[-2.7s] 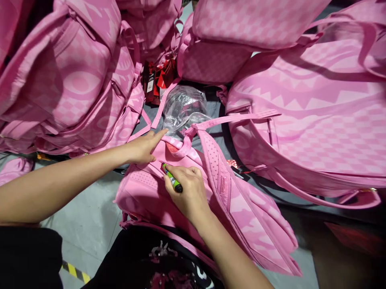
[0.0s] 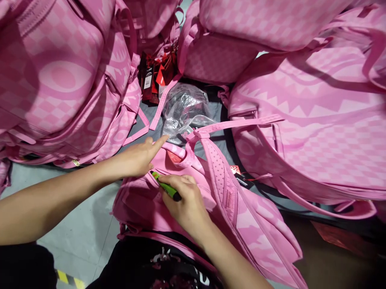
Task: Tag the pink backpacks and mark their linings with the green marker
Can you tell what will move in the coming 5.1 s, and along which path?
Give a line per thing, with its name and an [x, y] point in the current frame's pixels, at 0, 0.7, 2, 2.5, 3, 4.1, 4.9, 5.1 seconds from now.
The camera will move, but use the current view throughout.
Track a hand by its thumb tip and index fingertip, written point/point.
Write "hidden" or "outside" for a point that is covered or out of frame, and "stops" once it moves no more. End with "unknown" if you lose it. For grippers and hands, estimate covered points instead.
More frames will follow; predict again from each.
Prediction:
green marker: [166, 187] [166, 188] [315, 187] hidden hidden [201, 198] [188, 199] [186, 200]
pink patterned backpack: [202, 209] [200, 207] hidden [175, 200] [173, 206] [175, 233] [174, 223] [172, 223]
right hand: [167, 188]/[160, 182] [165, 188]/[159, 182] [255, 158]/[245, 147] [185, 137]/[191, 128] [194, 133]/[193, 134] [198, 194]/[185, 190] [169, 191]/[169, 192] [156, 185]/[155, 182]

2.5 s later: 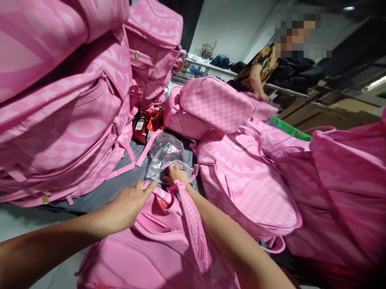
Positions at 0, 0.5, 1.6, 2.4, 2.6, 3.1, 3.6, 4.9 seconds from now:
green marker: hidden hidden [184, 242] [173, 243] [170, 244] [164, 245] [160, 248] [133, 214]
pink patterned backpack: [160, 245] [158, 250] [162, 267] [161, 260] [160, 260] [161, 262] [161, 261] [158, 259]
left hand: [133, 203]/[155, 182] [133, 203]/[154, 181] [130, 234]/[132, 210] [129, 234]/[120, 209] [120, 232]/[119, 210] [126, 237]/[121, 216] [126, 236]/[122, 215] [121, 229]/[121, 202]
right hand: [166, 176]/[171, 168] [174, 174]/[173, 174] [182, 238]/[172, 233] [154, 235]/[153, 235] [143, 228]/[141, 225] [166, 246]/[157, 239] [165, 246]/[155, 243] [128, 218]/[130, 214]

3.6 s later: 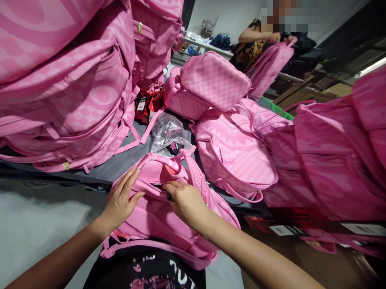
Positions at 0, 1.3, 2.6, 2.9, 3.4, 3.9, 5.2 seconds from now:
green marker: [169, 197] [146, 174] [198, 180] [214, 177] [244, 170] [280, 162] outside
pink patterned backpack: [169, 210] [166, 210] [160, 211] [164, 207] [292, 179] outside [197, 52]
pink patterned backpack: [235, 153] [235, 153] [235, 153] [235, 153] [235, 153] [235, 153] [273, 221]
left hand: [142, 190]/[140, 170] [136, 187]/[136, 164] [139, 184]/[132, 163] [150, 190]/[144, 175] unknown
right hand: [173, 195]/[165, 195] [143, 176]/[143, 175] [160, 186]/[159, 184] [206, 199]/[199, 199] unknown

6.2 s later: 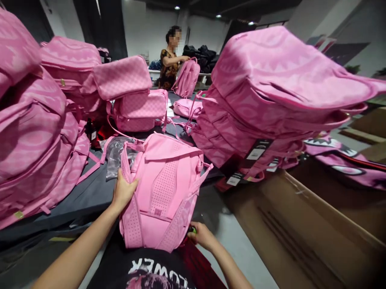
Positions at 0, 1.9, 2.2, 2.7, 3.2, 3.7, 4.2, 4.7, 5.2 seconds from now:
green marker: [192, 230] hidden hidden hidden hidden [236, 187] [234, 178] [205, 159] [217, 169]
pink patterned backpack: [162, 191] [170, 175] [170, 175] [170, 175] [170, 175] [186, 185] [179, 186] [181, 179] [181, 177]

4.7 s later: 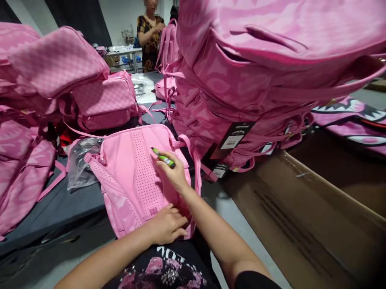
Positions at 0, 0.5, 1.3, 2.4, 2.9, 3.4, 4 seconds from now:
green marker: [163, 158] [189, 164] [184, 166] [173, 159] [167, 164] [165, 159] [166, 157]
pink patterned backpack: [145, 183] [147, 179] [147, 176] stops
left hand: [187, 222]/[189, 219] [175, 160]/[171, 153] [181, 165]/[174, 158] [167, 159]/[164, 158] [163, 157]/[164, 156] [164, 159]/[162, 156] [165, 161]/[162, 157]
right hand: [160, 161]/[161, 153] [183, 166]/[188, 161] [179, 169]/[183, 161] [171, 157]/[174, 158] [166, 156]/[164, 156] stops

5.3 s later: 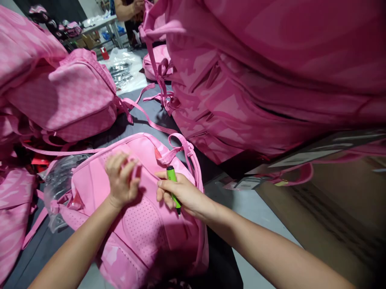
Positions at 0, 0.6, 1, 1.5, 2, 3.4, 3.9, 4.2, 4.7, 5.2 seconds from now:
green marker: [174, 188] [190, 182] [191, 188] [203, 184] [186, 179] [185, 181] [187, 179] [192, 189] hidden hidden
pink patterned backpack: [139, 210] [139, 214] [140, 213] [138, 205] [135, 201] [132, 202] [135, 204] [140, 212] hidden outside
left hand: [141, 175]/[141, 160] [172, 195]/[163, 184] [154, 168]/[143, 158] [172, 192]/[165, 183] [169, 191]/[162, 187] [169, 191]/[162, 186] [169, 190]/[161, 186] [162, 186]/[152, 174] unknown
right hand: [156, 182]/[149, 175] [171, 172]/[172, 173] [178, 176]/[176, 175] [186, 181]/[187, 174] [169, 181]/[172, 184] [169, 180]/[172, 183] [169, 181]/[172, 183] [174, 189]/[176, 187] unknown

